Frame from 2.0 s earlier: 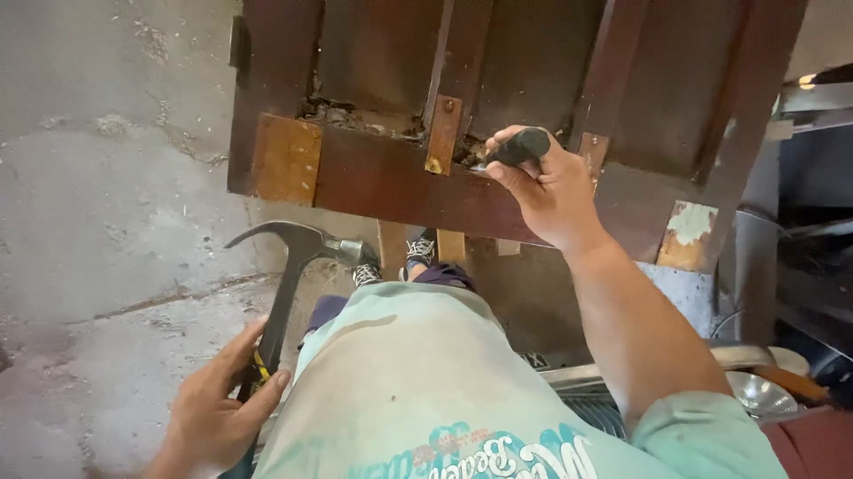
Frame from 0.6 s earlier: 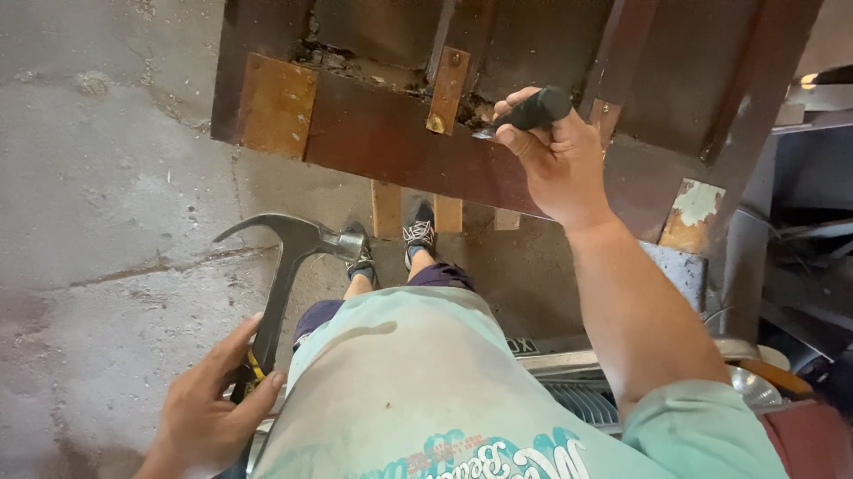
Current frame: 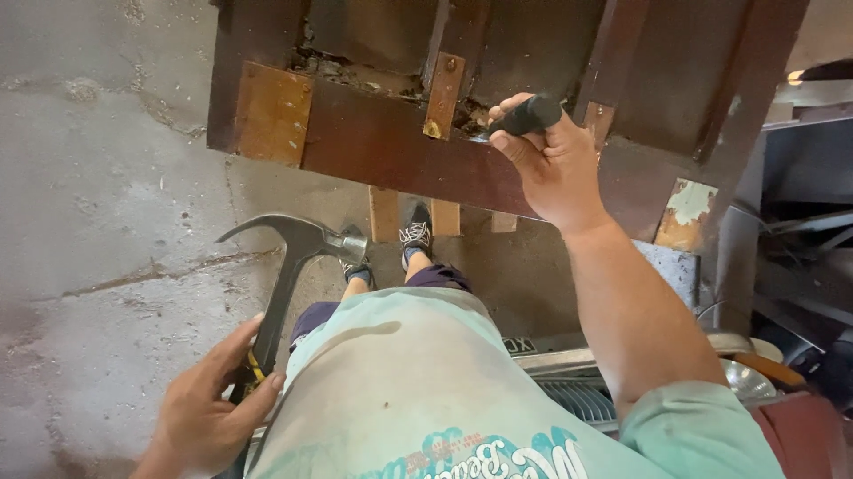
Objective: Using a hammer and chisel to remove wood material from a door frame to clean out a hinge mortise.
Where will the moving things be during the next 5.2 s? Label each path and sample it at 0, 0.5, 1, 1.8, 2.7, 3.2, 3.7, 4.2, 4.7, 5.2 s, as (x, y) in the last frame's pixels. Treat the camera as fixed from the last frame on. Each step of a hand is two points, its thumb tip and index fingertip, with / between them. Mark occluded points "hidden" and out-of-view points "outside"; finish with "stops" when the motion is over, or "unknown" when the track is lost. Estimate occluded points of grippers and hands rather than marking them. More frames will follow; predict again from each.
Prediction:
steel claw hammer: (276, 313) (310, 255) (428, 175) (425, 189) (298, 237) (290, 244) (278, 240) (276, 234) (276, 241) (273, 243)
black-handled chisel: (517, 121) (507, 121) hidden hidden (495, 114) (492, 103) (551, 81) (520, 75) (490, 83) (481, 85)
left hand: (277, 383)/(257, 317) (303, 327)/(288, 250) (382, 243)/(400, 178) (396, 256)/(395, 190) (300, 299)/(273, 245) (294, 302)/(269, 246) (282, 301)/(255, 249) (284, 296)/(260, 238) (285, 300)/(259, 244) (278, 303)/(261, 247)
right hand: (495, 136)/(499, 113) (482, 137)/(488, 118) (481, 137)/(515, 165) (493, 142)/(497, 140) (477, 127)/(480, 108) (469, 120)/(472, 100) (526, 67)/(555, 57) (493, 86)/(508, 65) (462, 101)/(475, 75) (453, 102)/(467, 79)

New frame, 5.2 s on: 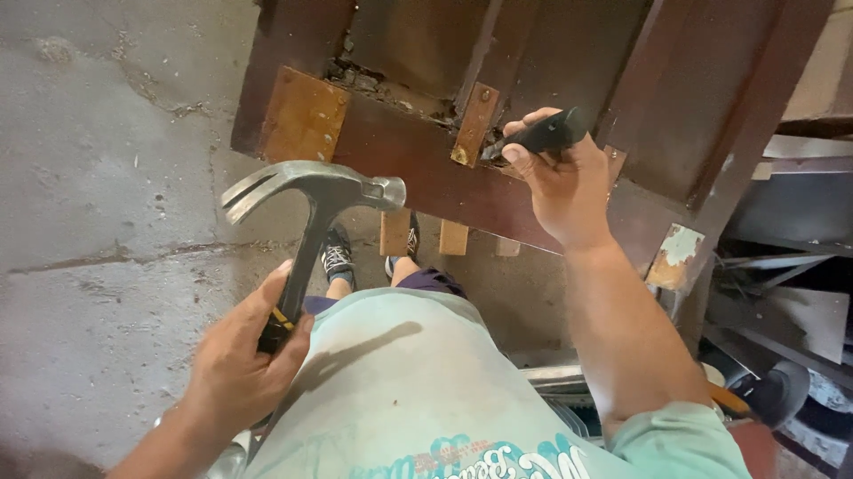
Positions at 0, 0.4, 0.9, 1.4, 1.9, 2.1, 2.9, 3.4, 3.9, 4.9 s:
steel claw hammer: (304, 263) (303, 264) (307, 262) (334, 251) (450, 220) (448, 214) (425, 225) (430, 226) (438, 231) (411, 209)
black-handled chisel: (536, 137) (534, 139) (532, 141) (511, 156) (524, 148) (528, 145) (548, 131) hidden hidden (523, 134)
left hand: (305, 325)/(292, 267) (304, 328)/(283, 270) (302, 325)/(288, 267) (328, 306)/(307, 252) (394, 270)/(420, 222) (393, 270)/(411, 217) (388, 282)/(390, 230) (389, 283)/(392, 231) (388, 282)/(399, 239) (375, 270)/(387, 201)
right hand: (507, 148)/(521, 128) (506, 148)/(517, 129) (505, 152)/(516, 132) (480, 168)/(496, 151) (486, 171)/(494, 153) (492, 163)/(499, 147) (504, 151)/(519, 124) (498, 156)/(506, 147) (509, 161)/(518, 176) (479, 154)/(497, 144)

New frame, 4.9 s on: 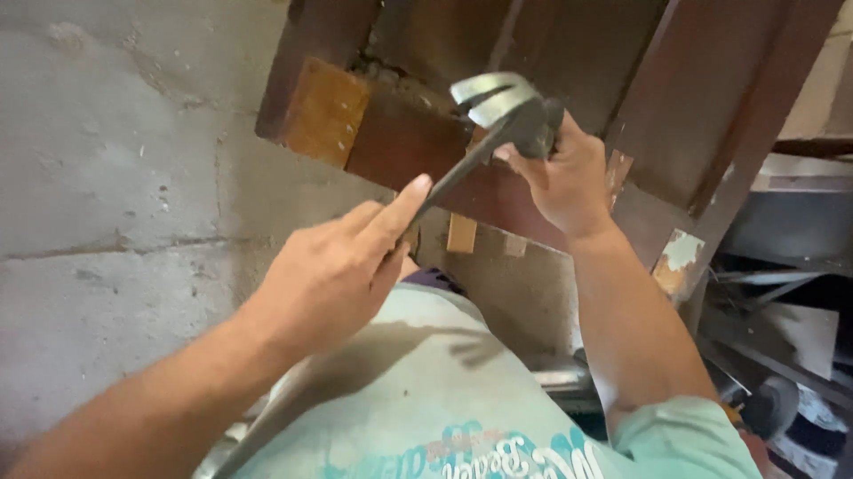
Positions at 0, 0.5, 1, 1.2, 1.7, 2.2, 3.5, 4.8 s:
steel claw hammer: (440, 190) (432, 196) (429, 206) (429, 206) (458, 205) (472, 209) (339, 284) (347, 278)
black-handled chisel: (545, 126) (553, 129) (549, 131) (547, 133) hidden hidden (690, 167) (566, 138)
left hand: (401, 249)/(418, 181) (400, 255)/(411, 190) (406, 262)/(408, 202) (408, 264)/(407, 202) (410, 261)/(431, 208) (418, 257)/(441, 213) (341, 334)/(326, 277) (351, 334)/(333, 280)
right hand: (502, 144)/(519, 135) (514, 139)/(528, 123) (517, 139)/(531, 124) (513, 139)/(520, 126) (507, 158)/(521, 126) (510, 154)/(523, 134) (689, 166)/(703, 150) (553, 151)/(550, 128)

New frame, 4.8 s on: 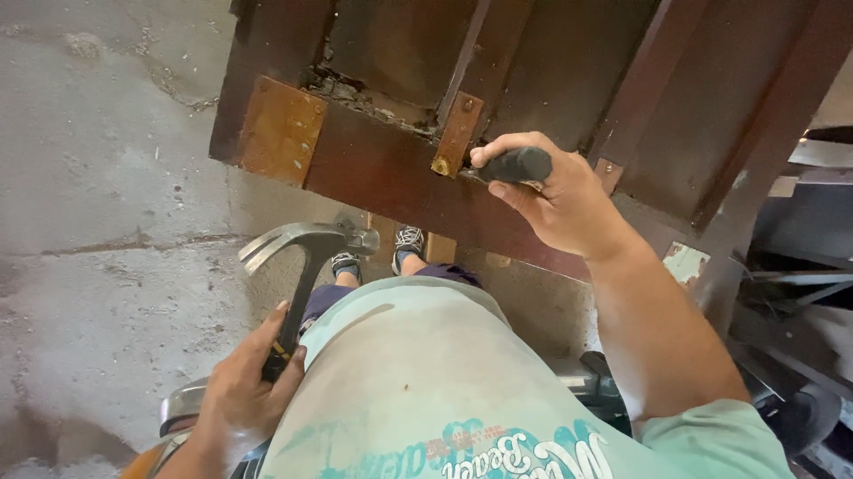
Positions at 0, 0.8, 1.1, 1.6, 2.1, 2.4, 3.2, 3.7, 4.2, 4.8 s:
steel claw hammer: (299, 303) (294, 303) (296, 304) (306, 274) (304, 278) (300, 283) (292, 291) (289, 292) (297, 294) (301, 297)
black-handled chisel: (504, 168) (496, 169) (495, 169) (490, 166) (524, 185) (515, 174) (505, 170) (500, 174) stops
left hand: (300, 361)/(282, 306) (295, 359)/(281, 309) (296, 358)/(284, 308) (306, 326)/(290, 273) (302, 340)/(286, 280) (299, 341)/(284, 287) (292, 351)/(274, 298) (292, 354)/(269, 301) (299, 358)/(286, 301) (300, 362)/(283, 305)
right hand: (493, 181)/(484, 158) (484, 186)/(476, 160) (483, 185)/(475, 160) (482, 186)/(467, 163) (510, 196)/(506, 170) (503, 188)/(500, 164) (487, 186)/(485, 161) (487, 190)/(479, 165) (482, 195)/(473, 168) (481, 194)/(472, 168)

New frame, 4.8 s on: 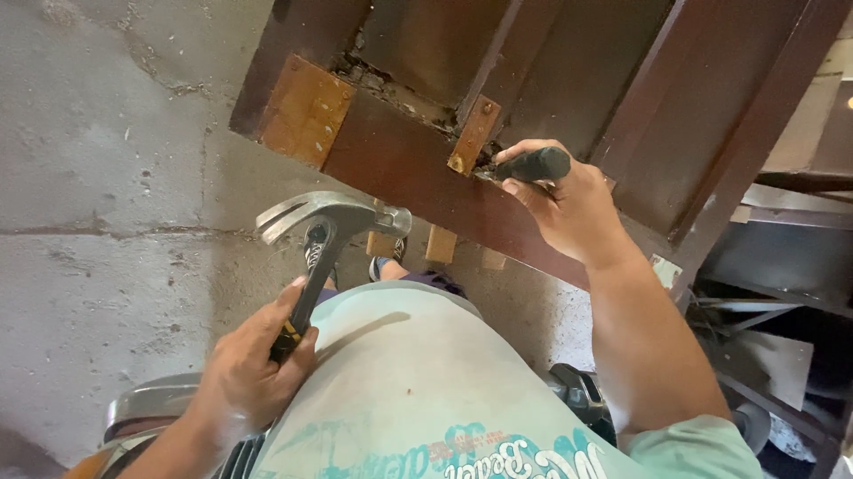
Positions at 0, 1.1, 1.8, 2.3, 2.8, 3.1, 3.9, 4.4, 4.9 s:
steel claw hammer: (317, 277) (462, 209) (387, 241) (363, 229) (417, 247) (439, 253) (419, 279) (383, 299) (453, 325)
black-handled chisel: (522, 168) hidden (613, 178) (700, 190) (687, 203) (731, 200) (707, 211) (687, 224) (660, 210)
left hand: (312, 343)/(298, 284) (419, 267)/(434, 208) (362, 290)/(371, 233) (352, 291)/(348, 229) (397, 302)/(409, 242) (422, 309)/(432, 249) (401, 340)/(408, 282) (366, 367)/(363, 302) (452, 384)/(444, 336)
right hand: (508, 185)/(502, 160) (500, 189)/(495, 187) (595, 190)/(600, 166) (688, 192)/(707, 170) (678, 210)/(684, 190) (730, 205)/(741, 179) (686, 212)/(726, 184) (669, 228)/(688, 194) (639, 223)/(653, 196)

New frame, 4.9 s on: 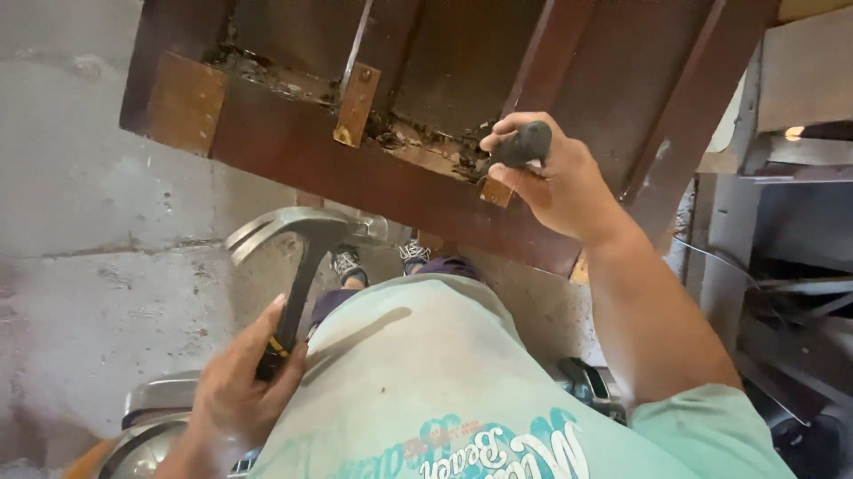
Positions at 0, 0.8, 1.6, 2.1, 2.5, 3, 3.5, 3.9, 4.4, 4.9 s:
steel claw hammer: (299, 293) (308, 296) (370, 269) (424, 221) (425, 220) (414, 228) (409, 234) (409, 234) (420, 228) (399, 231)
black-handled chisel: (514, 150) (512, 155) (497, 165) (509, 158) (520, 153) (533, 145) (512, 155) (509, 159) (506, 162) (503, 166)
left hand: (302, 355)/(277, 302) (312, 361)/(290, 305) (352, 316)/(344, 272) (388, 266)/(400, 219) (390, 263)/(397, 217) (378, 275)/(385, 228) (375, 281)/(378, 234) (375, 284)/(380, 234) (384, 277)/(393, 228) (362, 280)/(369, 232)
right hand: (496, 169)/(500, 135) (491, 176)/(497, 142) (502, 184)/(481, 161) (484, 186)/(496, 187) (479, 186)/(486, 175) (504, 163)/(504, 139) (482, 188)/(485, 158) (474, 191)/(474, 158) (478, 195)/(474, 147) (478, 189)/(487, 166)

